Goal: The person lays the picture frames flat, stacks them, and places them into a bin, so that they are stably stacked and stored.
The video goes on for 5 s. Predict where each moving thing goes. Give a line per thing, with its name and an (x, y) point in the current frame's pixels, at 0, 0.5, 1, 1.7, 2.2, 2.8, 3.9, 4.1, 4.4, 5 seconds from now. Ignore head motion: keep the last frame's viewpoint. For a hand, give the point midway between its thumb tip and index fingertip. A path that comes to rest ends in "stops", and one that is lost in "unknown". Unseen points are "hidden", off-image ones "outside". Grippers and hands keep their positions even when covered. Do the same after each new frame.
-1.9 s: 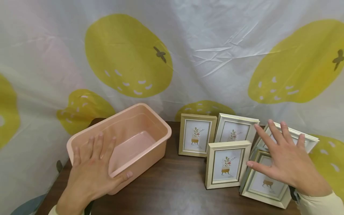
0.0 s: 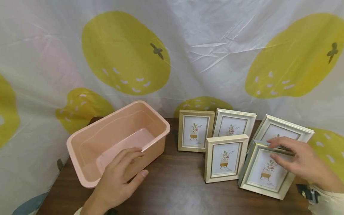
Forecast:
cream picture frame with grey-green inner border: (268, 171) (267, 172) (269, 177) (271, 190) (253, 195) (225, 188) (213, 188) (213, 186) (211, 185) (203, 185)
left hand: (149, 159) (162, 169) (169, 175) (176, 180) (183, 181) (190, 176) (195, 174) (193, 171) (188, 173) (176, 176)
right hand: (266, 150) (267, 152) (270, 155) (278, 165) (262, 170) (239, 160) (228, 159) (227, 158) (227, 158) (221, 162)

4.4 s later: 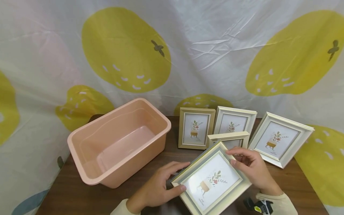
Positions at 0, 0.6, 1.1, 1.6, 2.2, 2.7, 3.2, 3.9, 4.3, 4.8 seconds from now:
cream picture frame with grey-green inner border: (212, 182) (204, 182) (198, 187) (191, 195) (184, 196) stops
left hand: (189, 170) (177, 173) (172, 170) (169, 173) (163, 173) (166, 172) stops
right hand: (228, 155) (222, 159) (218, 169) (214, 180) (206, 183) (207, 181) (207, 181) (213, 167) (226, 149) (234, 128)

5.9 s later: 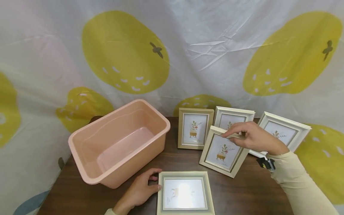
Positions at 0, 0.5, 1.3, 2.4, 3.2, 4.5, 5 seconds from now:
light beige wooden picture frame: (224, 153) (225, 153) (225, 158) (206, 181) (206, 184) (190, 180) (188, 185)
left hand: (165, 174) (164, 175) (161, 170) (186, 159) (188, 174) (165, 165) (165, 166)
right hand: (226, 137) (229, 136) (239, 141) (223, 161) (226, 163) (211, 166) (208, 172)

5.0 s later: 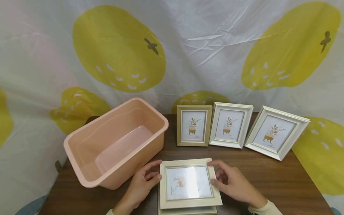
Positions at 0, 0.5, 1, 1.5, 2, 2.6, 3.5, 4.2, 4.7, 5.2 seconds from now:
light beige wooden picture frame: (189, 183) (187, 188) (187, 191) stops
white picture frame with gold trim: (273, 133) (273, 133) (273, 133) (273, 133) (273, 133) (273, 133) (273, 133) (274, 140) (276, 148) (265, 153)
left hand: (165, 165) (166, 168) (165, 171) (164, 172) (166, 171) (166, 170) (165, 170) (165, 170) (164, 170) (163, 167)
right hand: (208, 169) (208, 175) (206, 177) (208, 169) (217, 144) (264, 114) (275, 119) (279, 124) (284, 129) (276, 134)

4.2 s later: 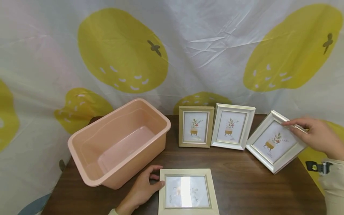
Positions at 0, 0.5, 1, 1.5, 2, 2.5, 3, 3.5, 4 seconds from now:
white picture frame with gold trim: (276, 142) (278, 150) (267, 155) (249, 159) (227, 168) (214, 177) (217, 175) (215, 168) (208, 168)
left hand: (167, 171) (166, 170) (165, 168) (170, 164) (190, 158) (196, 160) (196, 168) (188, 168) (177, 165)
right hand: (281, 126) (286, 131) (278, 136) (263, 142) (243, 150) (231, 157) (235, 153) (235, 147) (229, 148)

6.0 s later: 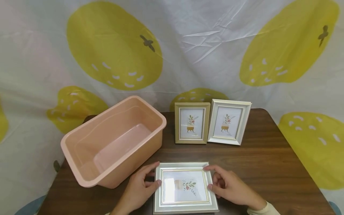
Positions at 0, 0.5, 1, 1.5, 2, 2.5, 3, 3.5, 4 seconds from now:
white picture frame with gold trim: (227, 122) (227, 122) (227, 122) (227, 122) (228, 123) (230, 126) (236, 134) (227, 141) (210, 157)
left hand: (164, 168) (164, 169) (165, 170) (165, 170) (164, 170) (164, 170) (163, 169) (167, 163) (181, 160)
right hand: (205, 174) (211, 164) (238, 124) (243, 107) (238, 111) (242, 112) (251, 117) (246, 123) (228, 135)

